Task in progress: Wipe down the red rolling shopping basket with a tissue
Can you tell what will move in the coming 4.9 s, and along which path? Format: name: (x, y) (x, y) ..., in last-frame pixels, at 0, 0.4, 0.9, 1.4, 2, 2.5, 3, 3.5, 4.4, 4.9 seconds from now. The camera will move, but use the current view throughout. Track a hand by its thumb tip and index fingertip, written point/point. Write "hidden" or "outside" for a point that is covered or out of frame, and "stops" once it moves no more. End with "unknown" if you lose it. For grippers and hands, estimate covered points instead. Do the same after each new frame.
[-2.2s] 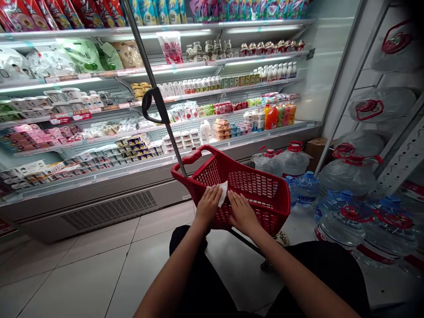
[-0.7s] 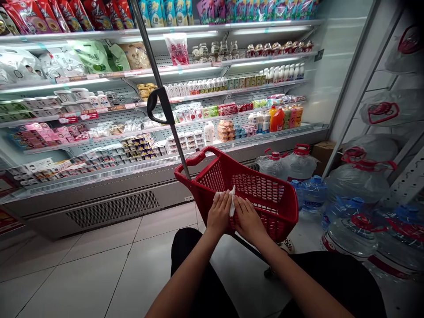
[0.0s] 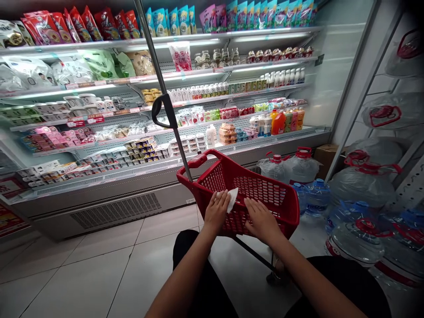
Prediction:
red rolling shopping basket: (242, 194) (241, 193) (240, 192) (240, 192) (240, 192) (238, 190) (231, 191) (231, 191) (230, 190) (233, 192)
white tissue: (231, 199) (247, 205) (248, 205) (251, 205) (255, 206) (246, 204) (249, 220) (253, 224) (239, 211) (251, 212)
left hand: (226, 205)/(231, 194) (239, 212)/(247, 200) (239, 213)/(247, 200) (242, 213)/(248, 200) (244, 212)/(251, 198) (238, 209)/(243, 198) (240, 222)/(247, 208) (243, 226)/(253, 215) (232, 212)/(236, 203) (243, 218)/(249, 203)
right hand: (249, 219)/(244, 200) (255, 223)/(249, 201) (257, 224)/(250, 202) (262, 221)/(259, 201) (271, 227)/(268, 208) (277, 230)/(269, 210) (266, 240)/(256, 214) (268, 242)/(258, 214) (271, 234)/(261, 210) (263, 234)/(264, 210)

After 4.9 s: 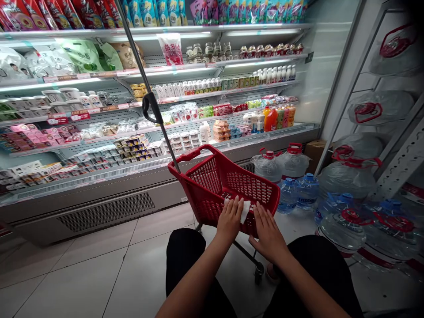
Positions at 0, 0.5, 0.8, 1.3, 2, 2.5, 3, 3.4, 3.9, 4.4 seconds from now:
red rolling shopping basket: (227, 190) (230, 189) (232, 191) (236, 191) (236, 192) (234, 190) stops
white tissue: (245, 209) (254, 207) (222, 194) (201, 186) (218, 193) (225, 192) (237, 197) (248, 196) (226, 203) (255, 209)
left hand: (237, 215)/(242, 200) (245, 212)/(251, 199) (215, 199)/(220, 187) (196, 195)/(203, 182) (208, 198)/(214, 186) (219, 201)/(225, 189) (233, 204)/(237, 192) (245, 212)/(244, 193) (227, 208)/(226, 190) (225, 210)/(226, 189)
right hand: (257, 230)/(257, 206) (270, 224)/(267, 203) (275, 221)/(277, 200) (243, 220)/(237, 198) (244, 220)/(238, 198) (252, 217)/(246, 196) (258, 217)/(255, 196) (241, 209)/(239, 192) (225, 208)/(226, 191) (252, 217)/(256, 198)

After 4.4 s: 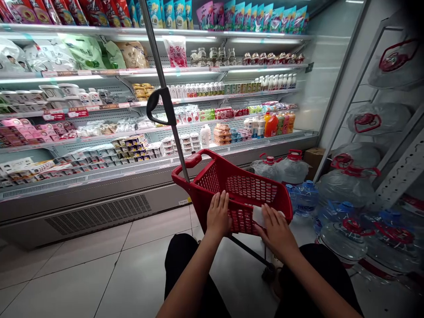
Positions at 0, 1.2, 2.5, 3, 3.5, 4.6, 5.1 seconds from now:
red rolling shopping basket: (236, 193) (236, 193) (235, 194) (236, 193) (238, 195) (241, 195) (246, 196)
white tissue: (260, 216) (239, 202) (264, 210) (252, 208) (247, 212) (264, 220) (281, 219)
left hand: (228, 216)/(229, 194) (227, 215)/(228, 194) (227, 216)/(229, 194) (223, 211)/(226, 189) (235, 221)/(241, 199) (234, 218)/(233, 200) (234, 223)/(238, 204)
right hand: (256, 224)/(261, 204) (248, 213)/(237, 202) (278, 222)/(265, 207) (268, 220)/(254, 205) (262, 224)/(248, 209) (276, 236)/(260, 219) (295, 235)/(279, 217)

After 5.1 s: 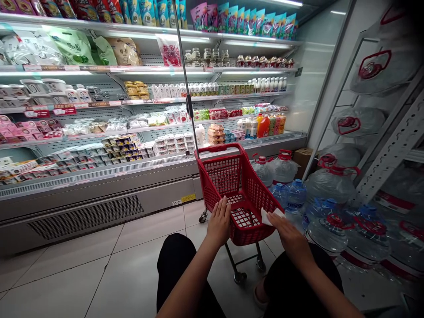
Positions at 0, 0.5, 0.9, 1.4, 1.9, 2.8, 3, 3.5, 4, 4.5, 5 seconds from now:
white tissue: (270, 216) (248, 224) (252, 219) (229, 233) (227, 228) (243, 226) (262, 221) (260, 219) (252, 220) (239, 217) (242, 207)
left hand: (227, 221)/(230, 203) (231, 230)/(230, 207) (222, 224)/(221, 201) (215, 232)/(224, 212) (218, 232)/(221, 209) (230, 236)/(232, 212) (233, 236)/(238, 210) (238, 240)/(249, 221) (238, 231)/(237, 213) (224, 220)/(224, 211) (228, 227)/(222, 210)
right hand: (283, 231)/(269, 214) (263, 235)/(247, 222) (263, 231)/(248, 216) (243, 242)/(227, 229) (242, 239)/(226, 225) (258, 235)/(241, 222) (278, 235)/(259, 221) (265, 235)/(255, 221) (257, 231)/(246, 224) (242, 228)/(229, 221) (251, 219)/(237, 208)

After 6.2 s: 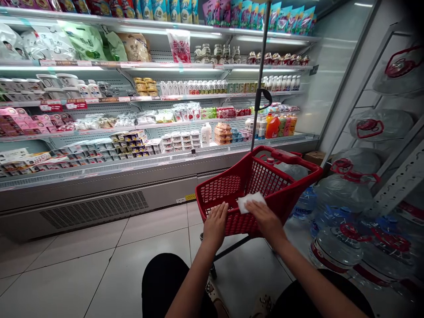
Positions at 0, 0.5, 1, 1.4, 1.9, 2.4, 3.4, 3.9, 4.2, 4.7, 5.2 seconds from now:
red rolling shopping basket: (256, 194) (258, 195) (257, 197) (257, 198) (251, 199) (249, 198) (252, 196) (251, 196) (251, 197) (251, 194) (246, 195)
white tissue: (250, 202) (280, 190) (291, 188) (274, 197) (279, 196) (269, 198) (286, 189) (270, 199) (298, 188) (284, 190) (270, 195)
left hand: (222, 219)/(230, 203) (227, 218)/(226, 201) (242, 219)/(242, 199) (263, 220)/(261, 198) (259, 222)/(258, 199) (257, 220)/(258, 198) (256, 219)/(257, 198) (255, 219)/(257, 197) (254, 219)/(256, 197) (234, 224)/(239, 201) (228, 224)/(233, 202)
right hand: (261, 215)/(246, 203) (283, 203)/(273, 192) (297, 202)/(285, 189) (280, 209)/(266, 197) (292, 210)/(276, 198) (280, 210)/(265, 198) (285, 198)/(279, 189) (283, 208)/(268, 196) (310, 200)/(294, 184) (295, 202)/(279, 187) (282, 207)/(266, 193)

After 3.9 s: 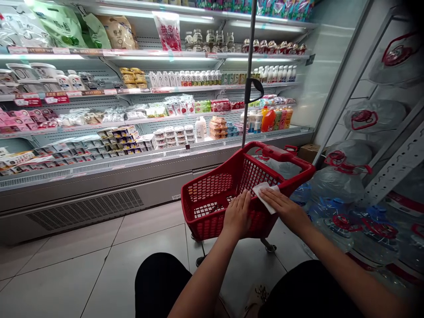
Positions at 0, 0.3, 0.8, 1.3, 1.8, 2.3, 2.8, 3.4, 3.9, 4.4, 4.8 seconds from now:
red rolling shopping basket: (245, 193) (245, 193) (245, 191) (241, 192) (237, 193) (235, 191) (232, 190) (230, 186) (226, 187) (223, 186) (224, 182)
white tissue: (265, 195) (293, 183) (279, 185) (265, 191) (244, 203) (238, 204) (229, 205) (248, 187) (242, 191) (234, 212) (237, 211)
left hand: (249, 216)/(251, 193) (249, 215)/(251, 193) (229, 221)/(233, 198) (223, 222)/(227, 199) (223, 224)/(226, 201) (224, 226)/(227, 202) (217, 230)/(223, 207) (211, 216)/(214, 203) (218, 228)/(218, 207) (218, 221)/(220, 205) (218, 216)/(218, 205)
right hand: (278, 204)/(262, 193) (305, 195)/(289, 179) (289, 197)/(273, 183) (277, 202)/(260, 189) (256, 213)/(240, 201) (250, 214)/(235, 202) (240, 218)/(223, 205) (253, 197)/(241, 184) (251, 200)/(237, 188) (242, 223)/(227, 210) (240, 222)/(230, 206)

